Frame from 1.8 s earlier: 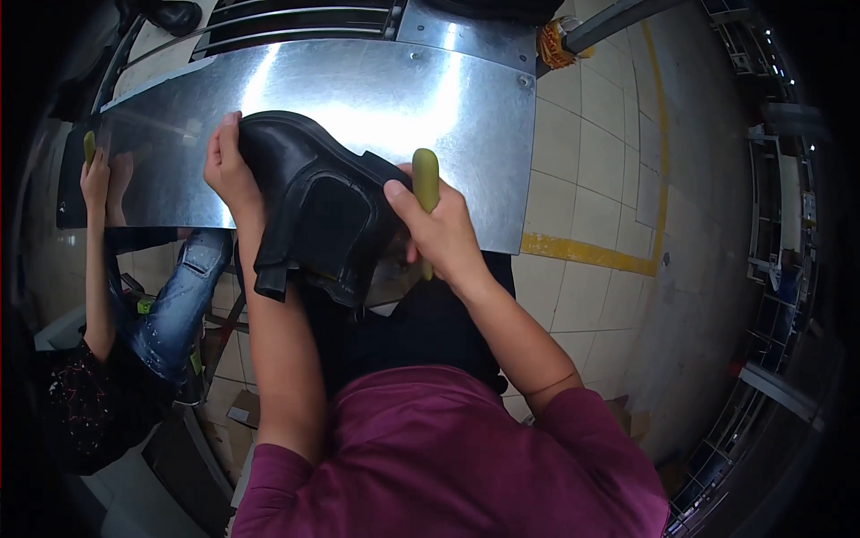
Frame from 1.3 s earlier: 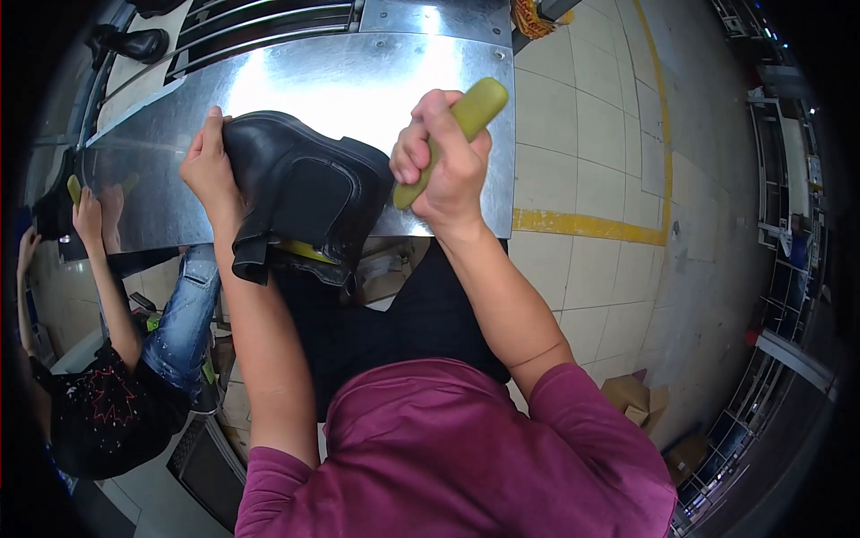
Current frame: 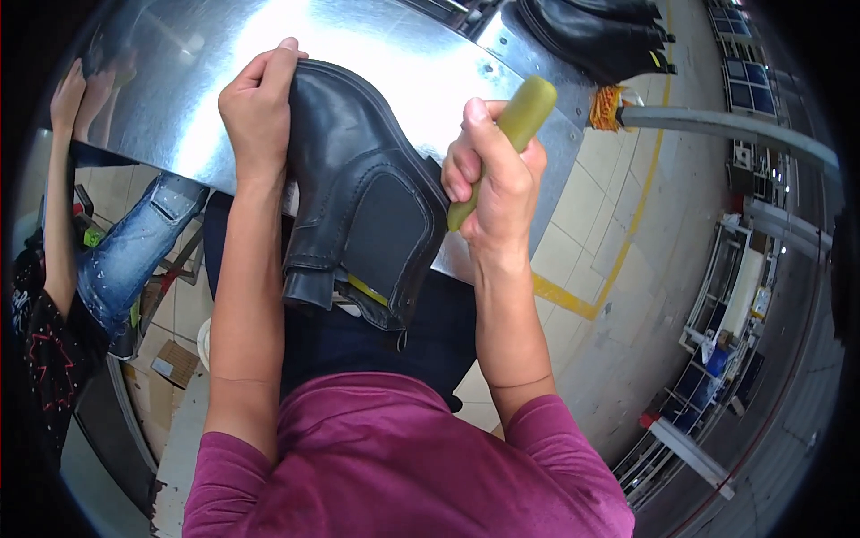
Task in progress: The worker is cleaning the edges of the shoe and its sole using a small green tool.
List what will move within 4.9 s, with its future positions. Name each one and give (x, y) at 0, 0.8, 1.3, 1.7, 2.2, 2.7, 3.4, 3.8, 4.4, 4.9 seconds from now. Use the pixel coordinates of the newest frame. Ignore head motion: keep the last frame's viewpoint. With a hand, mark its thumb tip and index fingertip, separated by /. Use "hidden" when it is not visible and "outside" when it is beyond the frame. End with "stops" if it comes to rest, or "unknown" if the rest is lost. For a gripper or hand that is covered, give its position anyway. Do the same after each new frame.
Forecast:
green stick tool: (501, 151) (491, 125) (410, 35) outside outside outside (378, 292) (354, 317) (409, 290) (389, 165)
black ankle boot: (360, 195) (370, 185) (371, 182) (356, 180) (355, 184) (354, 188) (285, 272) (309, 303) (296, 309) (298, 298)
right hand: (478, 101)/(471, 119) (461, 76)/(460, 93) (357, 0)/(375, 20) outside outside outside (337, 294)/(342, 266) (338, 306)/(327, 288) (384, 277)/(385, 253) (360, 139)/(363, 132)

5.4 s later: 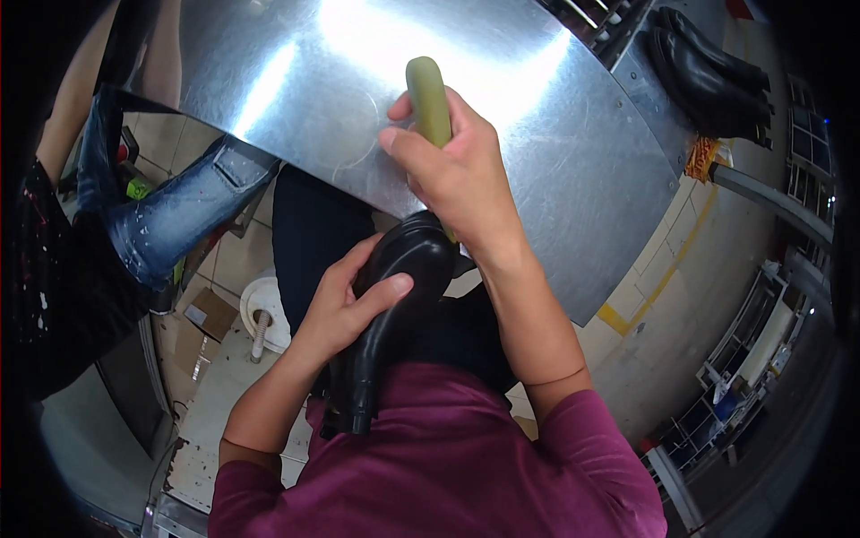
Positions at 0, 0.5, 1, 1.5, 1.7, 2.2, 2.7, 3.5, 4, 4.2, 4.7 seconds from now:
green stick tool: (434, 134) (616, 222) (584, 226) (570, 287) (618, 298) (626, 265) (616, 204) (514, 46) (605, 136) (589, 119) (586, 158)
black ankle boot: (392, 312) (434, 318) (522, 180) (425, 185) (441, 180) (429, 188) (436, 189) (424, 200) (427, 187) (415, 188) (559, 196)
left hand: (408, 280)/(403, 238) (490, 312)/(471, 219) (547, 297)/(604, 254) (408, 203)/(398, 161) (436, 191)/(408, 138) (434, 214)/(405, 147) (465, 232)/(447, 181) (435, 239)/(427, 188) (402, 220)/(397, 161) (385, 200)/(395, 151) (548, 390)/(555, 295)
right hand: (395, 132)/(405, 119) (609, 196)/(593, 167) (558, 224)/(576, 207) (547, 271)/(584, 249) (622, 270)/(611, 251) (623, 226)/(617, 210) (592, 158)/(593, 146) (452, 8)/(457, 11) (608, 96)/(600, 94) (586, 83)/(579, 81) (581, 105)/(553, 77)

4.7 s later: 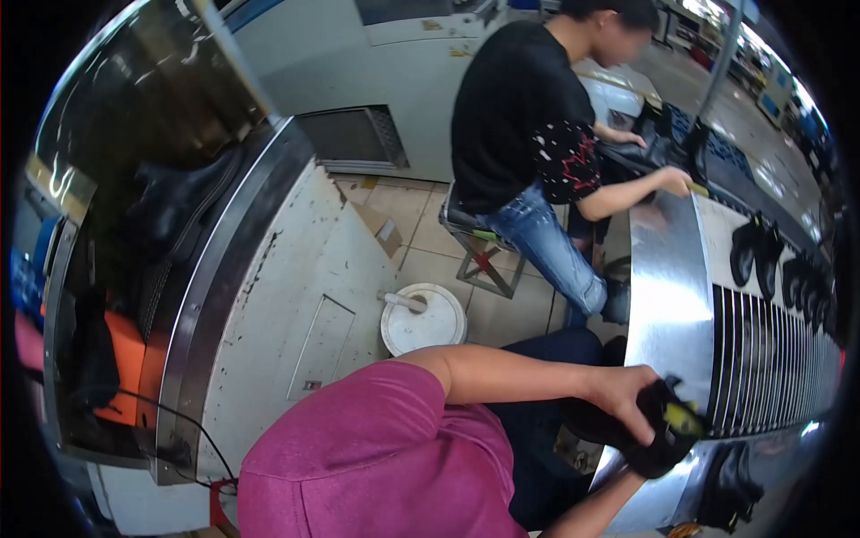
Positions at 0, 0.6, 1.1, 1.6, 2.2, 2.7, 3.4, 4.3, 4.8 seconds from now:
green stick tool: (671, 433) (661, 432) (670, 408) (659, 410) (660, 408) (719, 464) (663, 437) (655, 428) (623, 391)
black ankle boot: (658, 428) (640, 386) (285, 165) (167, 207) hidden hidden hidden hidden hidden
black ankle boot: (743, 252) (743, 252) (743, 252) (743, 252) (743, 252) (743, 252) (736, 240) (754, 326) (703, 479)
left hand: (643, 440)/(667, 414) (613, 413)/(627, 371) (262, 172)/(253, 164) (147, 208)/(131, 215) (589, 291)/(603, 268) (657, 369)/(669, 345) (722, 268)/(717, 234) (721, 341)/(733, 313) (673, 451)/(704, 463)
right hand: (681, 424)/(681, 410) (660, 414)/(654, 388) (683, 389)/(683, 374) (673, 393)/(673, 378) (672, 390)/(670, 381) (719, 441)/(726, 440) (661, 416)/(676, 415) (653, 410)/(660, 411) (608, 386)/(634, 364)

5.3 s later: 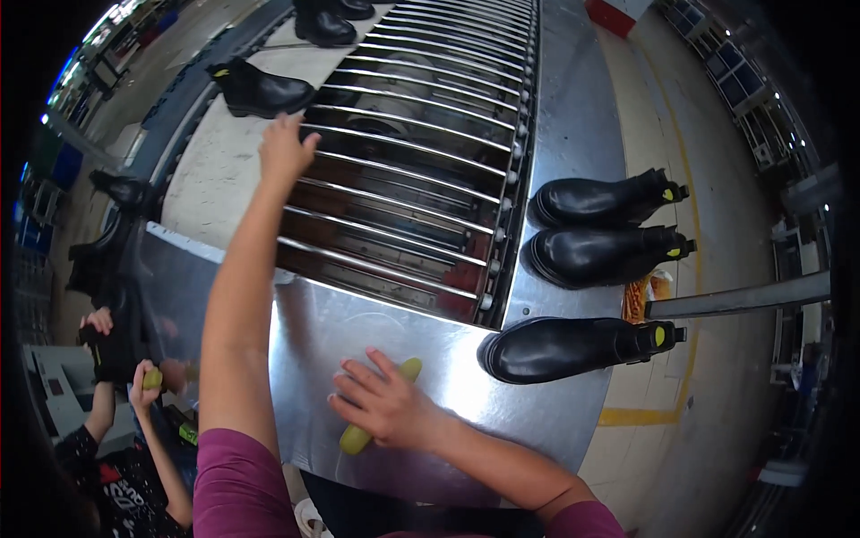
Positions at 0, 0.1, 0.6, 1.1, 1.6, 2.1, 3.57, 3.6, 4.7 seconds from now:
green stick tool: (380, 406) (385, 404) (384, 404) (381, 400) (378, 384) (447, 437) (464, 419) (462, 421) (452, 372)
black ankle boot: (261, 90) (261, 90) (269, 85) (257, 92) (191, 175) (295, 514) (346, 519) stops
left hand: (319, 136)/(305, 115) (324, 122)/(316, 95) (314, 92)/(307, 78) (284, 101)/(238, 102) (141, 246)/(189, 154) (231, 478)/(261, 420) (406, 467)/(397, 448) (407, 467)/(398, 449) (387, 459)/(382, 427)
right hand: (364, 413)/(342, 396) (362, 412)/(344, 395) (357, 413)/(344, 395) (354, 410)/(341, 393) (365, 398)/(345, 377) (430, 424)/(440, 416) (460, 384)/(446, 388) (462, 390)/(447, 392) (414, 339)/(426, 324)

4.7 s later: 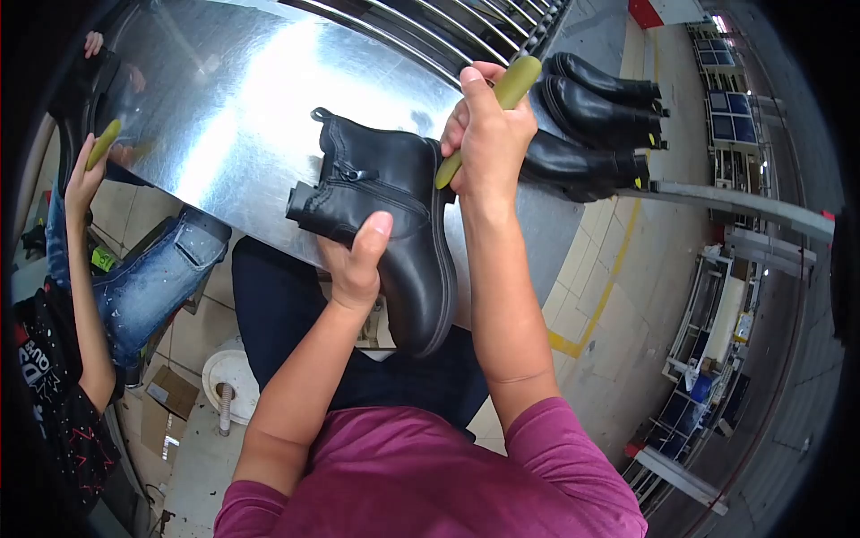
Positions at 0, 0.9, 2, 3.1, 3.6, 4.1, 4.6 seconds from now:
green stick tool: (488, 121) (509, 136) (528, 204) (521, 226) (519, 239) (537, 157) (529, 179)
left hand: (378, 219)/(375, 183) (394, 222)/(360, 160) (395, 230)/(353, 162) (392, 230)/(352, 163) (391, 228)/(353, 161) (397, 223)/(360, 155) (394, 227)/(363, 164)
right hand: (472, 70)/(475, 72) (531, 94)/(494, 112) (551, 173)/(512, 174) (546, 204)/(509, 202) (536, 219)/(510, 217) (534, 107)/(519, 131) (528, 125)/(507, 151)

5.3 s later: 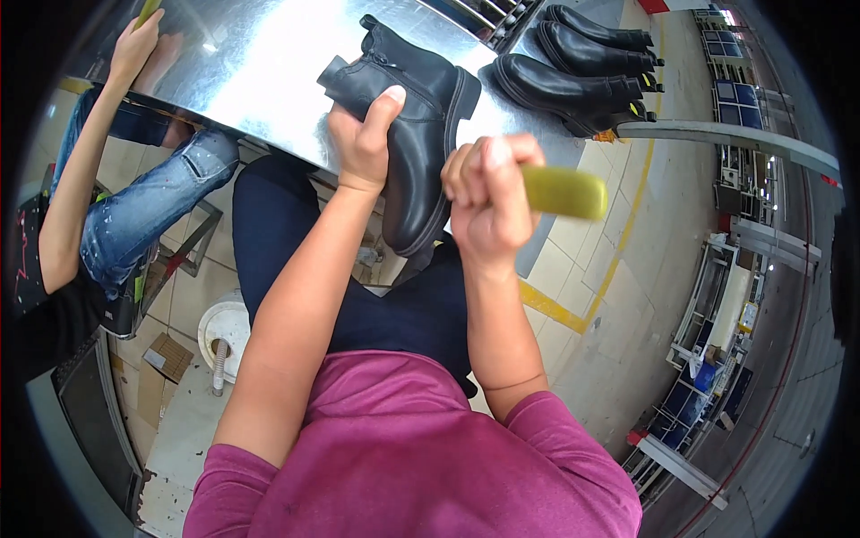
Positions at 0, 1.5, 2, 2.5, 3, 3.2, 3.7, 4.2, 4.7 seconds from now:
green stick tool: (537, 188) (451, 139) (435, 101) (448, 153) (405, 122) (489, 149) (536, 179) (502, 162) (508, 176)
black ankle boot: (410, 128) (302, 218) (306, 217) (304, 230) (298, 218) (338, 203) (398, 186) (334, 232) (348, 237)
left hand: (396, 92)/(394, 92) (323, 258)/(290, 193) (328, 251)/(297, 192) (320, 260)/(300, 196) (312, 250)/(290, 188) (330, 236)/(334, 187) (383, 215)/(394, 185) (327, 266)/(317, 231) (349, 263)/(329, 218)
right hand: (485, 155)/(478, 178) (456, 91)/(431, 97) (419, 71)/(409, 79) (434, 112)/(422, 115) (395, 81)/(389, 96) (493, 106)/(471, 119) (556, 143)/(530, 155) (511, 123)/(491, 136) (534, 144)/(506, 152)

